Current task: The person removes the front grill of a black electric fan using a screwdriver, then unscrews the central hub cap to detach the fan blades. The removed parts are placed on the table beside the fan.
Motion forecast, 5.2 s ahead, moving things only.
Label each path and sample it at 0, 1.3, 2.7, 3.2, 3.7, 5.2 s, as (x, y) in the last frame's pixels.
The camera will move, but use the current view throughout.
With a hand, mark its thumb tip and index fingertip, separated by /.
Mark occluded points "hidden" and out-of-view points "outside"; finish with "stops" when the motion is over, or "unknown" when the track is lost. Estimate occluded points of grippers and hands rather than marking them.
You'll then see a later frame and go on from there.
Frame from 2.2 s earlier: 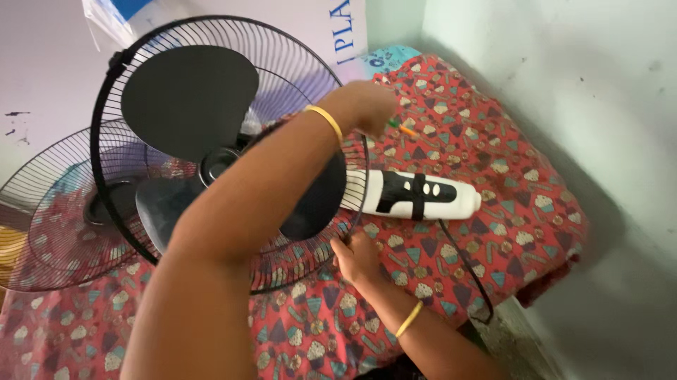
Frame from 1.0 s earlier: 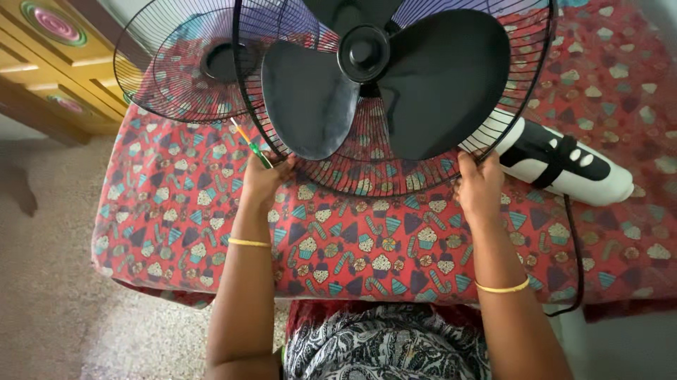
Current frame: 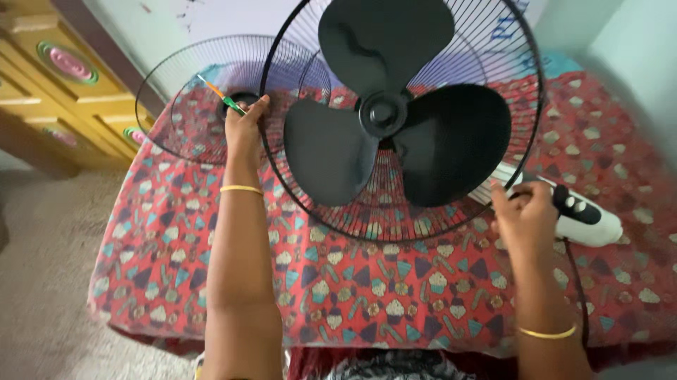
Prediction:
black three-blade electric fan with white stem: (385, 116) (389, 117) (444, 129) (453, 132) (446, 134) (438, 142)
black plastic grill rim ring: (402, 103) (406, 105) (433, 125) (440, 119) (433, 121) (427, 129)
green and orange screwdriver: (225, 98) outside (250, 45) (247, 43) (259, 41) (283, 57)
left hand: (266, 99)/(248, 109) outside/(284, 4) (238, 47)/(239, 50) (237, 43)/(239, 42) (244, 43)/(249, 43) (275, 64)/(271, 90)
right hand: (494, 188)/(513, 195) (493, 175)/(505, 160) (552, 91)/(555, 95) (555, 96)/(552, 101) (557, 121)/(553, 123) (540, 152)/(538, 137)

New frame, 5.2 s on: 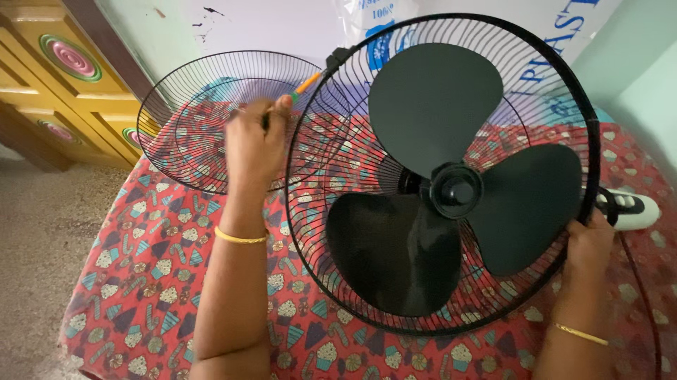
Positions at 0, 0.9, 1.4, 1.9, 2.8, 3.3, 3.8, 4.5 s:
black three-blade electric fan with white stem: (453, 190) (430, 193) (426, 192) (423, 187) (431, 196) (414, 199) (431, 193) (447, 170)
black plastic grill rim ring: (442, 174) (432, 181) (416, 180) (413, 170) (423, 170) (399, 167) (427, 176) (457, 158)
green and orange screwdriver: (295, 95) (309, 43) outside outside (607, 66) (441, 176) (267, 290) (281, 194)
left hand: (285, 104)/(277, 130) (330, 85)/(296, 77) (487, 43)/(490, 14) (504, 19)/outside (560, 80)/(556, 76) unknown
right hand: (567, 218)/(567, 201) (563, 204)/(567, 213) (574, 193)/(569, 220) (568, 195)/(564, 215) (620, 203)/(610, 216) (602, 207)/(594, 216) (590, 215)/(578, 231) (584, 224)/(576, 241)

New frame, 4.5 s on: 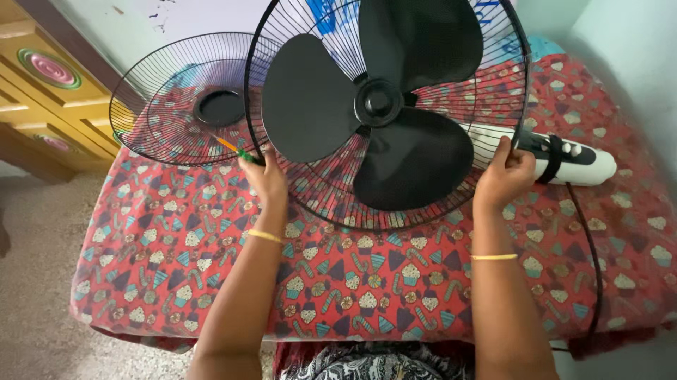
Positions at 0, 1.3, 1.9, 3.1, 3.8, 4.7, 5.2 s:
black three-blade electric fan with white stem: (381, 106) (385, 103) (396, 82) (369, 101) (375, 106) (372, 102) (378, 105)
black plastic grill rim ring: (387, 93) (387, 112) (386, 84) (381, 100) (385, 102) (385, 101) (376, 106)
green and orange screwdriver: (240, 152) (283, 200) (303, 181) (237, 186) (233, 146) (203, 153) (116, 213)
left hand: (270, 146)/(253, 150) (332, 221)/(305, 202) (366, 182)/(330, 179) (272, 191)/(253, 202) (265, 171)/(253, 164) (234, 169)/(230, 168) (156, 215)/(157, 222)
right hand: (506, 135)/(504, 153) (427, 208)/(423, 216) (410, 186)/(426, 188) (392, 229)/(391, 234) (298, 236)/(301, 189) (287, 214)/(310, 181) (286, 228)/(309, 183)

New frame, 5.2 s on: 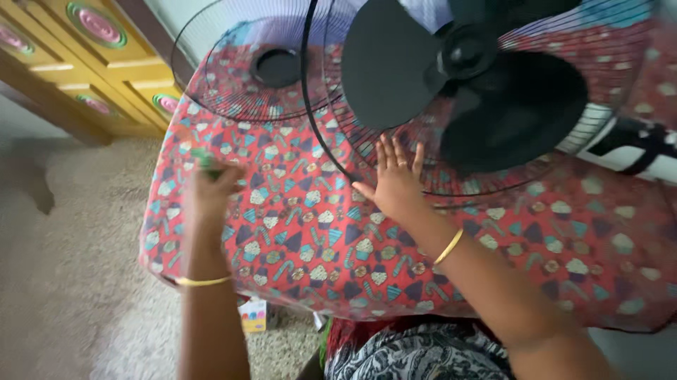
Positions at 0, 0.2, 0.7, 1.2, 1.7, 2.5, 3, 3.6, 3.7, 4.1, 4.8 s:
black three-blade electric fan with white stem: (468, 59) (469, 51) (461, 47) (461, 47) (461, 47) (448, 47) (445, 46) (478, 46) (481, 44) (501, 39) (505, 45)
black plastic grill rim ring: (471, 58) (458, 39) (430, 74) (301, 108) (332, 77) (432, 71) (212, 69) (256, 76) (245, 83) (234, 100) (199, 116)
green and orange screwdriver: (201, 155) (292, 146) (254, 177) (145, 247) (158, 241) (187, 133) (40, 221) (153, 204) (149, 209) (142, 217) (116, 232)
left hand: (238, 161)/(236, 168) (324, 163)/(306, 159) (276, 162)/(271, 170) (172, 225)/(174, 237) (188, 197)/(200, 211) (270, 103)/(244, 124) (79, 184)/(87, 200) (181, 196)/(179, 200) (177, 200)/(170, 202) (167, 209)/(159, 212) (141, 225)/(138, 230)
right hand: (354, 187)/(381, 141) (367, 193)/(385, 152) (389, 245)/(391, 208) (539, 197)/(561, 173) (544, 167)/(573, 152) (544, 163)/(548, 174) (544, 156)/(523, 149) (569, 130)/(561, 116) (577, 124)/(571, 110) (596, 104)/(595, 91) (604, 103)/(606, 92)

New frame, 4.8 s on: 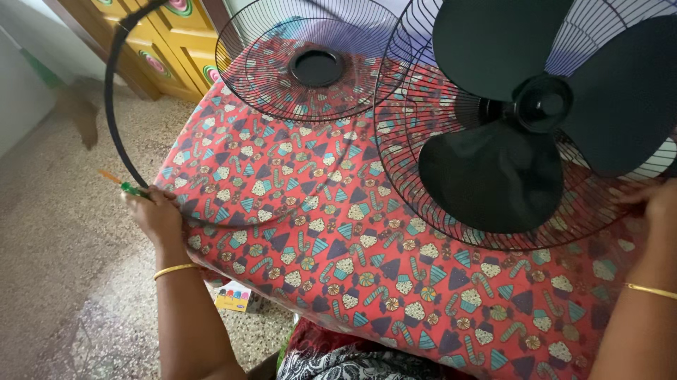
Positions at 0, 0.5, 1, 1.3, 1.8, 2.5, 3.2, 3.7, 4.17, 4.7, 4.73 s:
black plastic grill rim ring: (233, 100) (313, 129) (318, 123) stops
green and orange screwdriver: (126, 187) (203, 173) (442, 108) (500, 179) (490, 191) (496, 175) (525, 159) (534, 149) (533, 145) (538, 148) (538, 148)
left hand: (151, 186)/(147, 190) (226, 170)/(207, 185) (445, 117)/(432, 112) (492, 190)/(488, 186) (488, 217)/(494, 200) (481, 198)/(505, 178) (505, 187)/(520, 162) (539, 179)/(541, 158) (516, 173)/(530, 154) (516, 178)/(537, 160) (515, 179)/(537, 162)
right hand: (630, 187)/(635, 177) (632, 191)/(638, 182) (660, 185)/outside (536, 174)/(554, 148) (571, 182)/(613, 149) (488, 210)/(546, 148) (502, 217)/(539, 153) (500, 212)/(535, 156) (500, 212)/(534, 153) stops

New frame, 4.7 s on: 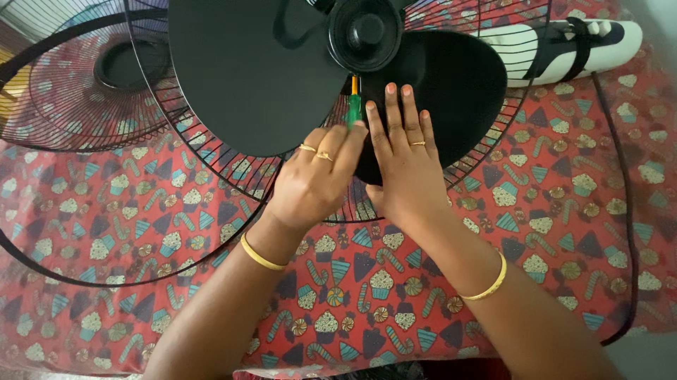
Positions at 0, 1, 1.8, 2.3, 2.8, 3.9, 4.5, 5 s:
green and orange screwdriver: (354, 101) (352, 108) (348, 106) (350, 110) (351, 110) (359, 115) (358, 109) (359, 119)
left hand: (349, 149)/(358, 121) (352, 159)/(361, 132) (357, 157)/(364, 123) (359, 159)/(366, 130) (368, 158)/(368, 139) (368, 158)/(374, 137) (364, 155)/(366, 130) (364, 172)/(372, 141)
right hand: (373, 177)/(372, 102) (373, 166)/(374, 101) (365, 163)/(367, 104) (367, 168)/(368, 106) (367, 169)/(370, 105) (380, 163)/(376, 105) (387, 169)/(378, 108) (384, 168)/(378, 107)

